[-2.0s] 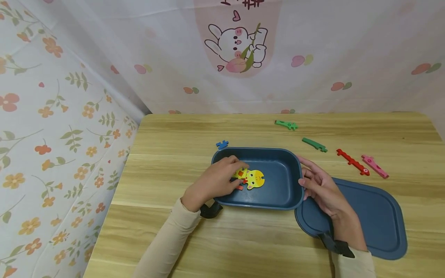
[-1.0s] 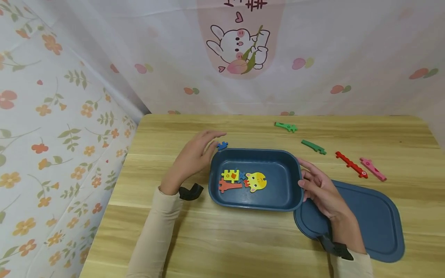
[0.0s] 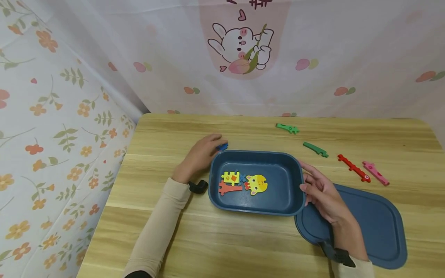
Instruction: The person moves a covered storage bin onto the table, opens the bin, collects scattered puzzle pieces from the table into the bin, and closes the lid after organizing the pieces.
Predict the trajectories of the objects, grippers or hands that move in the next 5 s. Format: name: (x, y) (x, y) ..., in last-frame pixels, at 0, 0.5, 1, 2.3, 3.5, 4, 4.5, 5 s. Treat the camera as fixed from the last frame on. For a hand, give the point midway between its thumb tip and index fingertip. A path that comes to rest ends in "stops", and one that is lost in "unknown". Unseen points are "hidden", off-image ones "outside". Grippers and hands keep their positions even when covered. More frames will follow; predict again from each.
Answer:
small blue puzzle piece: (222, 147) (220, 146) (217, 147) (218, 150) (242, 167) (262, 169) stops
left hand: (227, 147) (223, 146) (223, 146) (225, 154) (245, 172) (241, 169) (212, 166) (215, 170)

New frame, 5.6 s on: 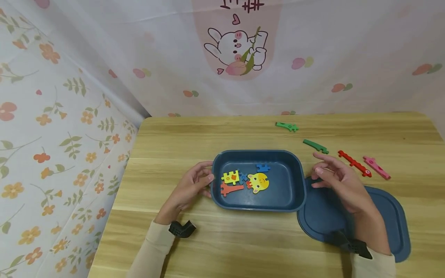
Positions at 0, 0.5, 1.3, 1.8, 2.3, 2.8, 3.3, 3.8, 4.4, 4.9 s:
long red puzzle piece: (355, 163) (355, 163) (353, 160) (352, 158) (349, 152) (333, 153) (317, 152) (298, 159) (281, 168) (266, 176)
right hand: (318, 164) (344, 151) (356, 161) (355, 158) (354, 152) (340, 149) (323, 148) (301, 156) (280, 170) (276, 172)

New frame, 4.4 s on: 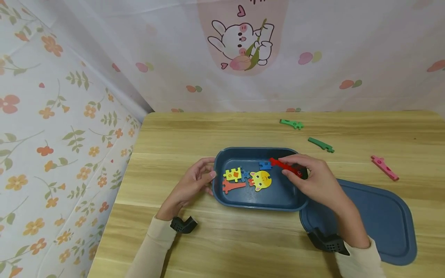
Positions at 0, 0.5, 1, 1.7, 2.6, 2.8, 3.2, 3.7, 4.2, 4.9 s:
long red puzzle piece: (285, 167) (269, 174) (269, 170) stops
long pink puzzle piece: (385, 168) (385, 168) (385, 168) hidden (373, 164) (373, 161) (375, 153) (354, 153) (336, 151) (308, 156)
right hand: (284, 169) (280, 171) (306, 158) (362, 153) (381, 162) (381, 159) (381, 151) (359, 148) (342, 146) (313, 153)

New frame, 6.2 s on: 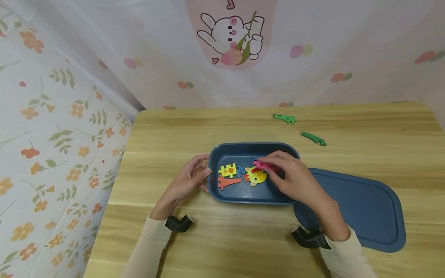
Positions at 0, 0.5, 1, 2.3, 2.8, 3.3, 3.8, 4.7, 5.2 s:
dark green puzzle piece: (314, 138) (314, 138) (314, 138) (312, 138) (317, 136) (315, 132) (304, 136) (278, 148) (270, 157)
right hand: (266, 167) (274, 159) (306, 133) (320, 140) (323, 139) (320, 137) (308, 139) (283, 151) (272, 159)

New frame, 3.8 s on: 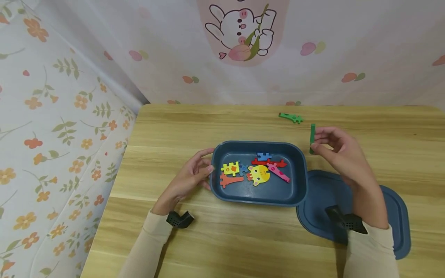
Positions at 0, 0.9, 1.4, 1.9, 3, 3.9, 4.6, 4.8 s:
dark green puzzle piece: (312, 137) (285, 148) (275, 157) (269, 159) (247, 163) stops
right hand: (315, 140) (289, 152) (277, 160) (272, 162) (287, 133) (284, 118) (291, 120) (293, 121)

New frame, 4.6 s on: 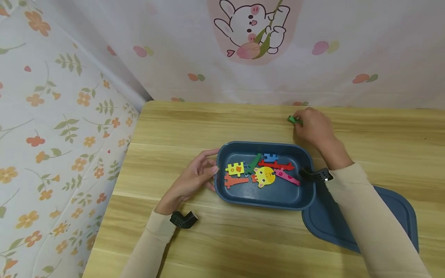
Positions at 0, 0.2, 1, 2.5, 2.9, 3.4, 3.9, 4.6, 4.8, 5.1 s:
light green puzzle piece: (295, 120) (298, 121) (301, 134) (276, 153) (261, 163) stops
right hand: (298, 121) (301, 122) (303, 135) (280, 156) (274, 156) (278, 157) (298, 162) (313, 171) (317, 171) (334, 179)

